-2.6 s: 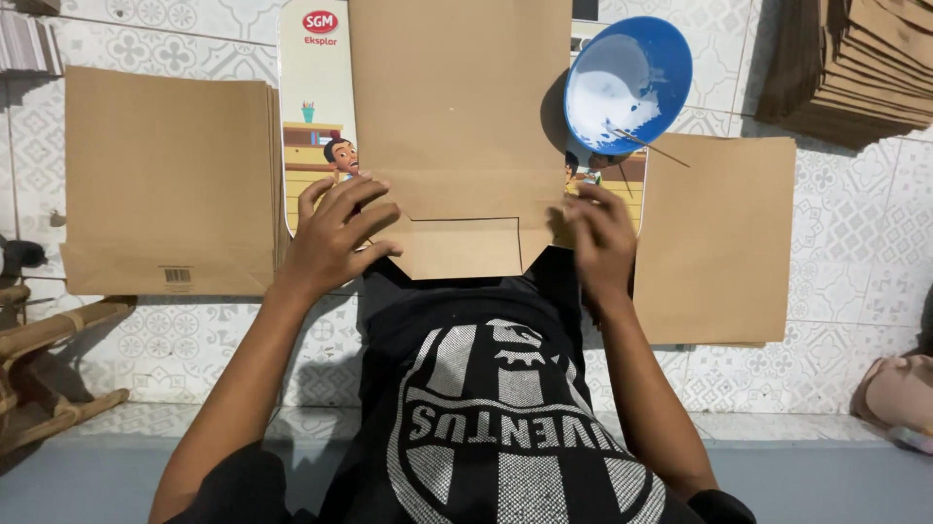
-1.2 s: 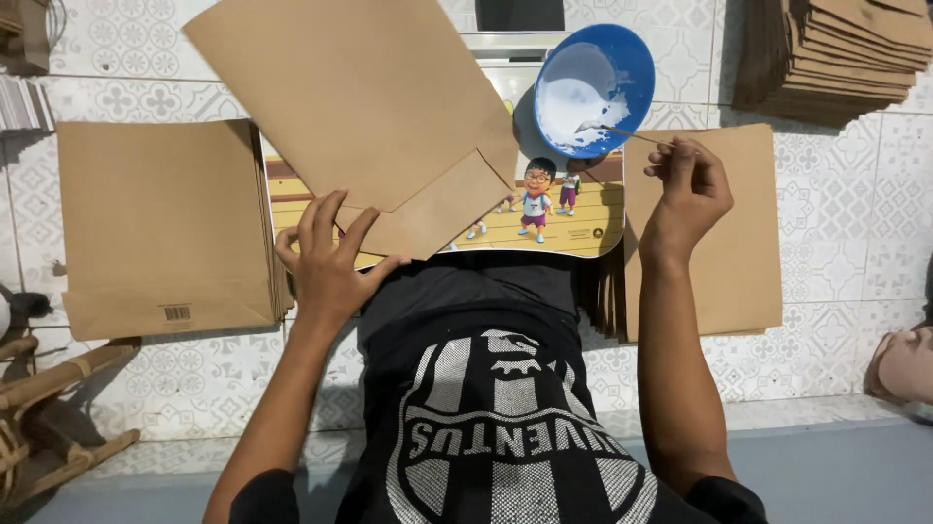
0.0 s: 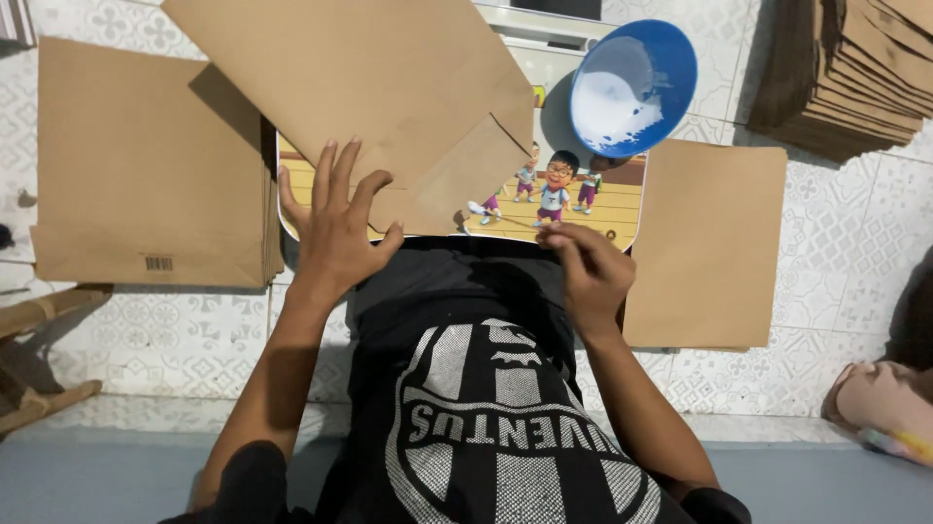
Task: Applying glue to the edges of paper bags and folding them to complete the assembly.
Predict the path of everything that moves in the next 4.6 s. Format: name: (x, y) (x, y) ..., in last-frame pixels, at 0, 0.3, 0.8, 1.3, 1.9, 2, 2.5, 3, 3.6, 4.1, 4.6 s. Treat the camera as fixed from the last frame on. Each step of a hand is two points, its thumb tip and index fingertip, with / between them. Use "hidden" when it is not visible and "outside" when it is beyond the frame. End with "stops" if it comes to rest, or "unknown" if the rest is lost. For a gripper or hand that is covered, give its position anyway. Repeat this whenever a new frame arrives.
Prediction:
brown paper bag with open bottom flap: (357, 90) (361, 98) (363, 105) (363, 107) (363, 106) (362, 104) (359, 102) (360, 95) (358, 91) (379, 105) (379, 107)
thin metal glue spoon: (513, 221) (504, 217) (534, 184) (486, 234) (469, 250) (469, 249) (498, 228) (536, 191) (494, 221) (489, 241) (530, 222)
left hand: (399, 221)/(387, 178) (419, 220)/(386, 179) (421, 220)/(385, 179) (421, 221)/(383, 181) (422, 222)/(385, 182) (422, 222)/(386, 182) (422, 223)/(386, 182) (430, 239)/(392, 176) (449, 242)/(420, 170) (423, 252)/(398, 196) (411, 242)/(396, 199)
right hand: (548, 229)/(551, 228) (542, 206)/(541, 204) (554, 204)/(553, 193) (492, 245)/(489, 238) (487, 257)/(488, 259) (486, 256)/(486, 256) (507, 236)/(511, 245) (537, 205)/(536, 204) (501, 228)/(503, 225) (502, 248)/(503, 244) (528, 231)/(528, 231)

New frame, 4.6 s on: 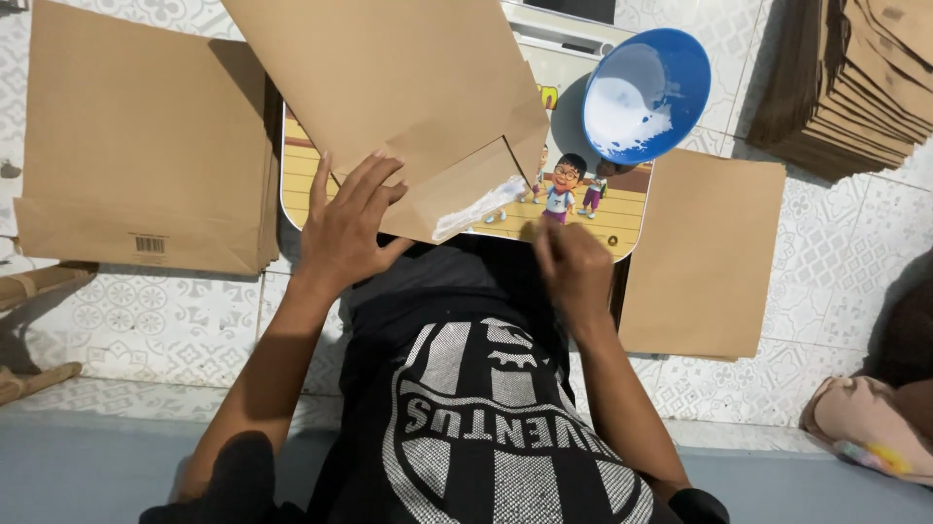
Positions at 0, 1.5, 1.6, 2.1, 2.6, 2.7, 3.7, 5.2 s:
brown paper bag with open bottom flap: (392, 95) (385, 91) (383, 88) (376, 86) (366, 87) (358, 85) (325, 99) (328, 105)
thin metal glue spoon: (538, 221) (472, 254) (498, 242) (542, 203) (551, 200) (596, 196) (669, 153) (510, 212)
left hand: (415, 235)/(403, 190) (420, 231)/(404, 187) (420, 231)/(405, 187) (424, 228)/(404, 188) (419, 231)/(403, 187) (426, 238)/(404, 186) (464, 231)/(438, 175) (463, 232)/(437, 175)
right hand: (536, 231)/(536, 230) (486, 264)/(486, 264) (502, 254)/(503, 254) (543, 217)/(543, 216) (562, 212)/(561, 208) (613, 200)/(611, 203) (684, 172)/(679, 169) (523, 228)/(520, 222)

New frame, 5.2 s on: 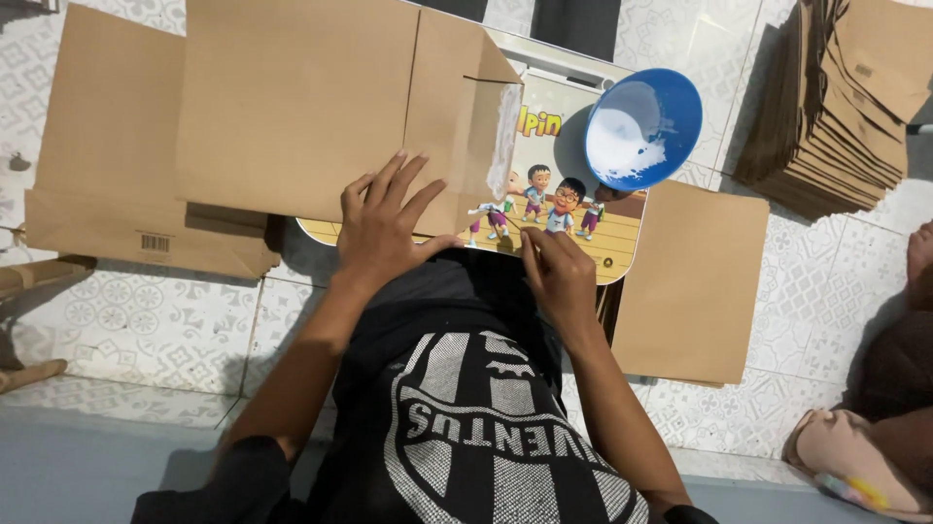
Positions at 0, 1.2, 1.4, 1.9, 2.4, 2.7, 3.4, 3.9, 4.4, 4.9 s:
thin metal glue spoon: (510, 223) (498, 227) (498, 212) (501, 228) (488, 247) (499, 240) (510, 232) (517, 220) (501, 226) (526, 226)
right hand: (522, 238)/(520, 232) (505, 234)/(505, 229) (507, 222)/(506, 216) (509, 240)/(506, 236) (501, 257)/(499, 250) (513, 250)/(511, 245) (523, 243)/(522, 240) (523, 229)/(523, 227) (509, 233)/(510, 229) (537, 238)/(536, 232)

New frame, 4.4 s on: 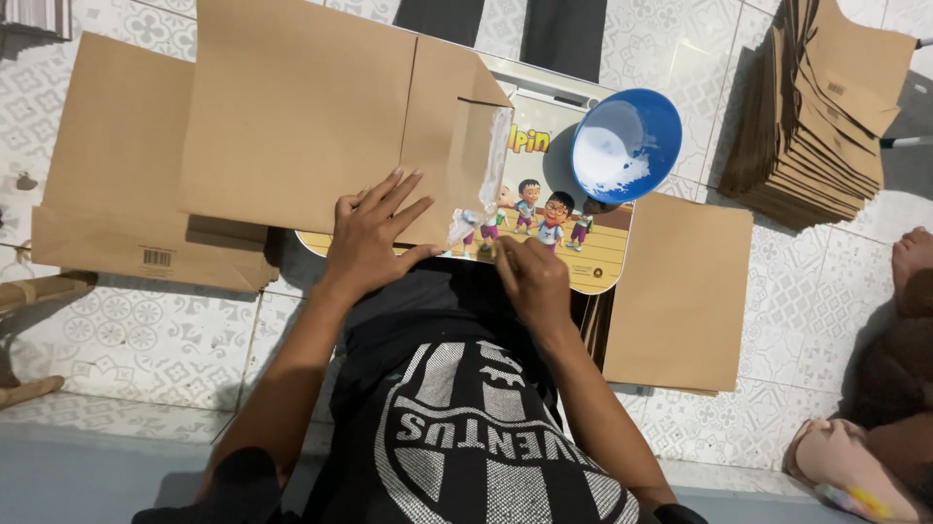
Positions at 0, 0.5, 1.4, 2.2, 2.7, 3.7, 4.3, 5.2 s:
brown paper bag with open bottom flap: (343, 125) (346, 123) (358, 129) (368, 132) stops
thin metal glue spoon: (490, 237) (514, 237) (637, 194) (583, 223) (520, 237) (502, 231) (502, 230) (522, 225)
left hand: (444, 248)/(432, 201) (447, 248)/(437, 199) (460, 179)/(461, 131) (412, 228)/(455, 192) (423, 227)/(456, 196) (432, 224)/(450, 203) stops
right hand: (498, 243)/(499, 240) (525, 248)/(524, 242) (649, 202)/(649, 201) (599, 233)/(596, 230) (532, 247)/(530, 244) (514, 238)/(512, 234) (513, 235)/(512, 233) (532, 241)/(532, 238)

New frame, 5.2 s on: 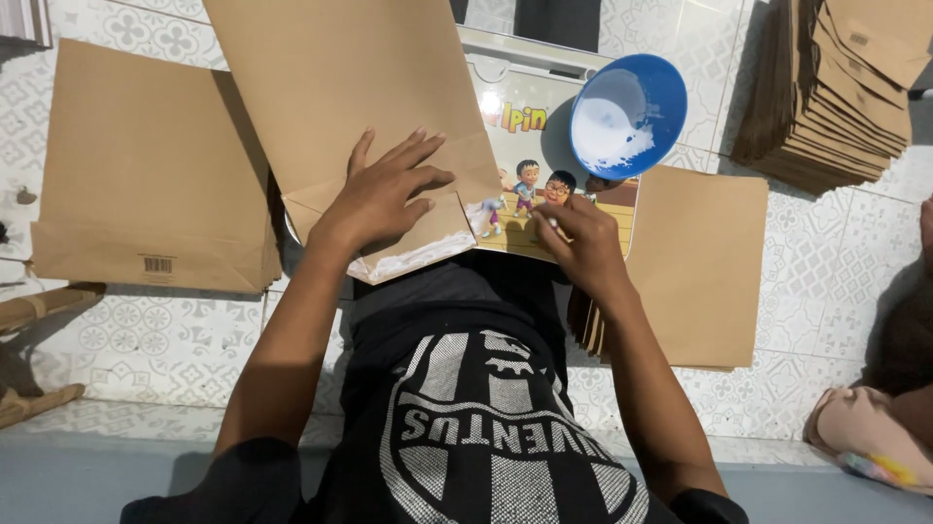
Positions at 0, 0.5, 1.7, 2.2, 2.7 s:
thin metal glue spoon: (520, 207) (524, 203) (513, 230) (503, 225) (518, 216)
right hand: (532, 223)/(532, 220) (533, 216)/(531, 212) (526, 236)/(523, 234) (518, 227)/(514, 223) (529, 232)/(525, 226)

